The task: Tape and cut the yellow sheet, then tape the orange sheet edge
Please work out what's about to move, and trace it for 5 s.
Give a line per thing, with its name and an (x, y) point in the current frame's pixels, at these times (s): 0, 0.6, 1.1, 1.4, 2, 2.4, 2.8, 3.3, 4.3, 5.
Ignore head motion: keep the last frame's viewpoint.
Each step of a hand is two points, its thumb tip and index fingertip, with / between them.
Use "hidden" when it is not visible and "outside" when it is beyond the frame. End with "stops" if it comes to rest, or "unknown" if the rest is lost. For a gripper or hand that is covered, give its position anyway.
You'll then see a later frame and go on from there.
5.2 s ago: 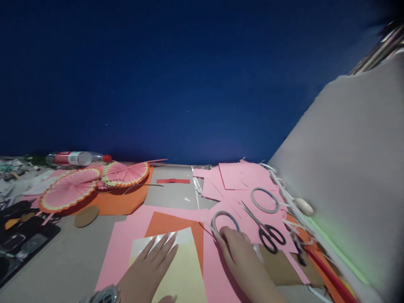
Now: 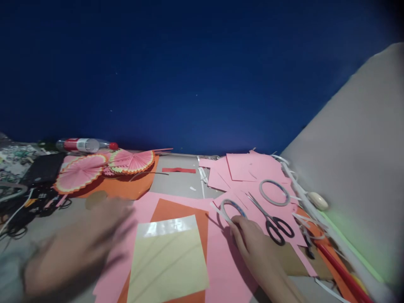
yellow paper sheet: (169, 257) (185, 242) (183, 244) (195, 254) (207, 253) (211, 247) stops
tape roll: (234, 215) (209, 228) (204, 218) (213, 227) stops
orange paper sheet: (182, 213) (192, 203) (184, 202) (198, 206) (208, 206) stops
left hand: (123, 235)/(130, 202) (180, 281)/(181, 261) (171, 262)/(173, 225) (186, 270)/(187, 230) (177, 273)/(188, 247) (167, 253)/(187, 243) (176, 265)/(176, 245) (129, 205)/(129, 202) (101, 199)/(98, 176) (176, 261)/(191, 247)
right hand: (233, 225)/(232, 230) (206, 237)/(208, 245) (199, 234)/(195, 235) (198, 238)/(195, 240) (198, 231)/(198, 239) (198, 235)/(194, 239) (198, 233)/(195, 238) (198, 231)/(196, 236) (197, 233)/(197, 239) (192, 232)/(192, 239)

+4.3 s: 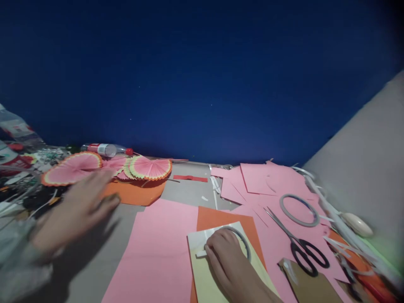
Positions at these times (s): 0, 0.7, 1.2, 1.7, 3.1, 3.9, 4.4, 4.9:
left hand: (115, 202)/(115, 179) (185, 278)/(202, 264) (189, 282)/(195, 263) (187, 290)/(196, 267) (186, 288)/(194, 261) (190, 296)/(196, 258) (187, 284)/(195, 258) (193, 298)/(195, 255)
right hand: (210, 248)/(210, 256) (204, 247)/(204, 254) (201, 247)/(203, 252) (204, 250)/(206, 255) (203, 246)/(206, 254) (199, 248)/(203, 255) (200, 248)/(203, 254) (201, 249)/(200, 249)

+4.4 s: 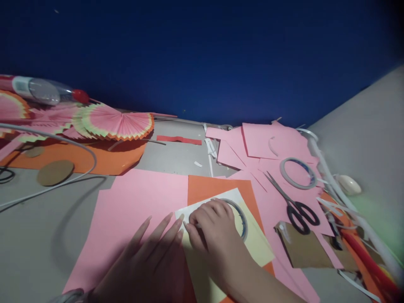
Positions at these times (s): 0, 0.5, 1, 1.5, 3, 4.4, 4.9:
yellow paper sheet: (224, 240) (224, 240) (224, 240) (224, 240) (224, 240) (224, 240) (215, 259)
tape roll: (229, 221) (230, 221) (236, 216) (246, 211) (244, 214) (251, 218) (250, 218)
left hand: (175, 263)/(185, 233) (183, 278)/(186, 230) (175, 262)/(186, 233) (167, 257)/(187, 232) (166, 262)/(179, 236) outside/(181, 240) (190, 260)/(199, 223)
right hand: (192, 221)/(195, 227) (194, 224)/(193, 223) (224, 226)/(209, 204) (212, 220)/(210, 218) (205, 220)/(214, 226) (220, 220)/(220, 219) (221, 224)/(221, 226)

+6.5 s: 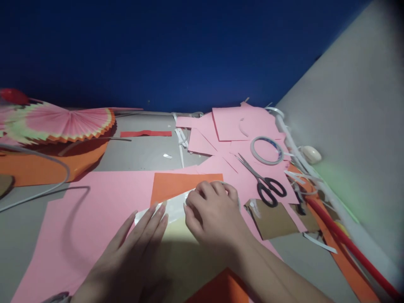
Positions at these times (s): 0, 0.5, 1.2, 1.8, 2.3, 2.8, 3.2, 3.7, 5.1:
yellow paper sheet: (183, 248) (169, 252) (166, 250) stops
tape roll: (222, 199) (212, 196) (213, 196) (212, 195) (226, 196) (225, 193) stops
left hand: (165, 271)/(168, 221) (136, 277)/(147, 229) (160, 259)/(166, 216) (169, 267)/(171, 219) (166, 267)/(171, 220) (160, 261)/(170, 218) (162, 263)/(169, 219) (158, 260)/(168, 219) (166, 259)/(181, 223)
right hand: (190, 204)/(192, 203) (191, 211)/(190, 211) (186, 207)/(188, 206) (185, 204)/(188, 207) (189, 202)/(195, 202) (190, 203)/(197, 202) (191, 202)/(198, 201) (190, 201)/(199, 201) (200, 205)/(199, 202)

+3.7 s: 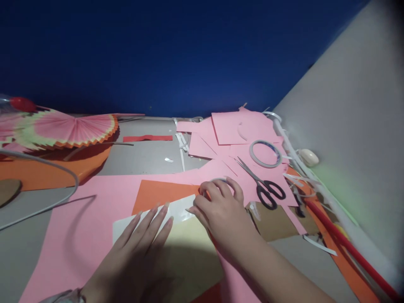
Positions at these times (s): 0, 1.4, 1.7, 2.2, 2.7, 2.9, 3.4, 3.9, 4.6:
yellow paper sheet: (170, 255) (170, 255) (165, 264) (178, 283) outside outside outside (192, 297) outside
tape roll: (224, 196) (222, 197) (224, 197) (225, 196) (227, 197) (229, 197) (229, 198) (229, 195) (218, 208)
left hand: (161, 263)/(170, 222) (168, 262)/(183, 226) (171, 260)/(189, 221) (183, 226)/(176, 196) (191, 237)/(186, 232) (191, 241)/(188, 234) (192, 236)/(191, 220) (195, 238)/(190, 226) (188, 252)/(184, 245)
right hand: (192, 204)/(199, 204) (200, 208)/(200, 205) (203, 208)/(201, 208) (202, 210)/(202, 209) (211, 211)/(206, 212) (210, 213)/(206, 213) (211, 211)/(209, 210) (215, 209)/(211, 211) (226, 199)/(215, 207)

